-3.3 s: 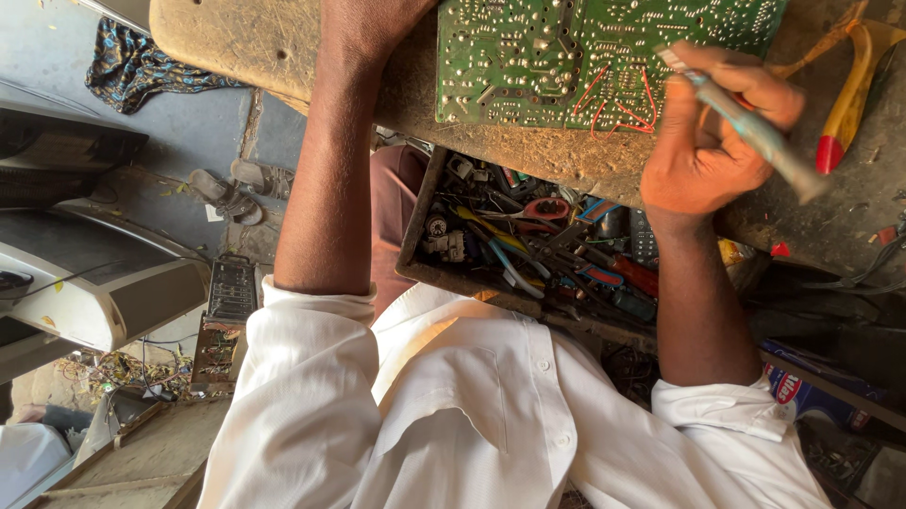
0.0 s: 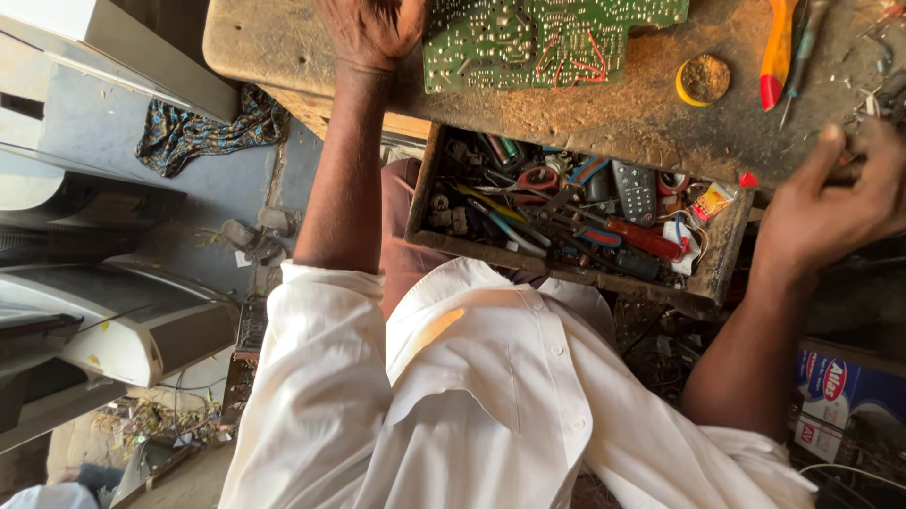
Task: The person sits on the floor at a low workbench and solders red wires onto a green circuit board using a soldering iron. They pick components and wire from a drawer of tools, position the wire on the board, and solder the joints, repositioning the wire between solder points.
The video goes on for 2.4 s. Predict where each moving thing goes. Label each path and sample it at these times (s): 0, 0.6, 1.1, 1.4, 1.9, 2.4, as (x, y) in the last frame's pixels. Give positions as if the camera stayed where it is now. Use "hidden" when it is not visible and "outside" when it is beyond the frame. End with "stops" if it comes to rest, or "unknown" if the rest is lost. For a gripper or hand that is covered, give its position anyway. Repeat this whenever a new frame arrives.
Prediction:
teal-handled screwdriver: (807, 45) (807, 45) (807, 45) (807, 45) (807, 45) (725, 78)

